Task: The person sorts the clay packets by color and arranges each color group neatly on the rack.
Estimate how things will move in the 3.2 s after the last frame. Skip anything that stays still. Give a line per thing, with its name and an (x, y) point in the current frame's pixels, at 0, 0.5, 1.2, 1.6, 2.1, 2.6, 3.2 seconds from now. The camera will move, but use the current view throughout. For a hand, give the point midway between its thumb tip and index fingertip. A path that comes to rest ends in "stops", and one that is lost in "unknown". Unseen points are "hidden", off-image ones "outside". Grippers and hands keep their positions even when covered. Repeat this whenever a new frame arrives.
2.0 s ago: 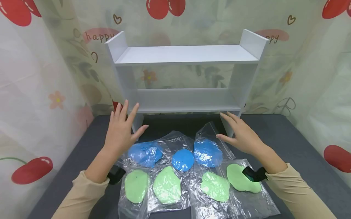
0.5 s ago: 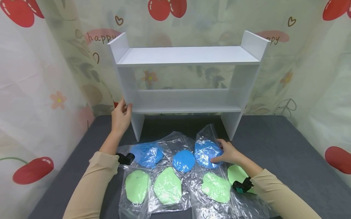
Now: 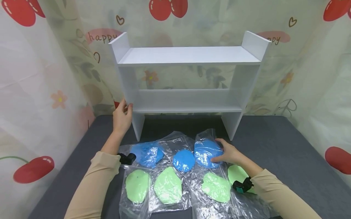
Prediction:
blue clay packet: (208, 153) (207, 151) (204, 148) (199, 145) (192, 137) (183, 117) (162, 72)
right hand: (211, 148) (210, 144) (210, 142) (206, 138) (202, 132) (196, 110) (178, 69)

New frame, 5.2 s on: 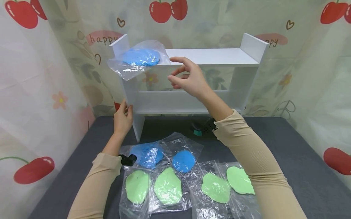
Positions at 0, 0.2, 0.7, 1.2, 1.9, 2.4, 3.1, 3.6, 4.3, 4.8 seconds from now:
round blue clay packet: (184, 161) (184, 161) (184, 161) (184, 161) (184, 161) (183, 161) (184, 161) (185, 159) (188, 152) (190, 149)
right hand: (169, 70) (176, 85) (183, 116) (188, 137) (190, 147) (187, 151) (186, 153) (187, 152) (190, 145) (192, 140)

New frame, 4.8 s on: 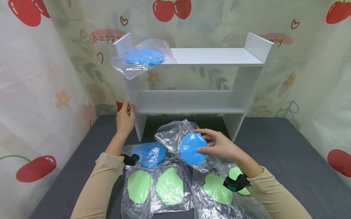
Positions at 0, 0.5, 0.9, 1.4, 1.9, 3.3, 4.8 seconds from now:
round blue clay packet: (193, 149) (197, 142) (201, 127) (203, 109) (202, 79) (185, 52) (184, 57)
right hand: (195, 140) (199, 133) (204, 119) (207, 100) (208, 71) (191, 48) (205, 74)

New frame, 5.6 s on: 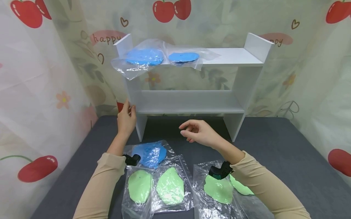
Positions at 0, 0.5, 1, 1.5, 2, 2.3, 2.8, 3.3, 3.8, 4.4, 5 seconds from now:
blue clay packet: (150, 155) (150, 155) (150, 155) (150, 155) (150, 155) (149, 154) (151, 155) (153, 153) (161, 148) (174, 140) (183, 132)
right hand: (180, 131) (173, 142) (168, 144) (163, 144) (161, 146) (159, 149) (161, 149) (163, 144) (170, 141) (184, 135) (196, 129)

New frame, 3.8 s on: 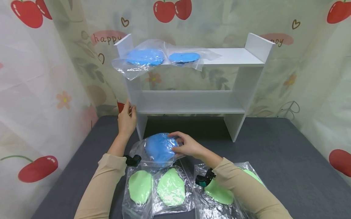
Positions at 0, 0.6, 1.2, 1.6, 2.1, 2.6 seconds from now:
blue clay packet: (161, 148) (175, 140) (184, 132) (191, 123) (200, 103) (217, 69)
right hand: (170, 141) (184, 135) (197, 129) (207, 122) (219, 104) (237, 75)

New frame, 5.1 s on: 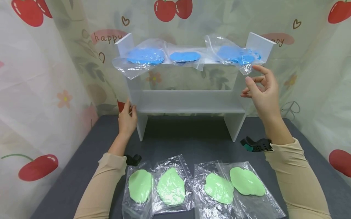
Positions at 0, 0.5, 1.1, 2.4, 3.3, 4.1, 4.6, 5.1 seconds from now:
green clay packet: (247, 181) (247, 181) (247, 181) (245, 181) (241, 174) (225, 152) (211, 140) (202, 128)
right hand: (246, 74) (224, 118) (224, 152) (229, 167) (231, 158) (226, 137) (217, 121) (208, 115)

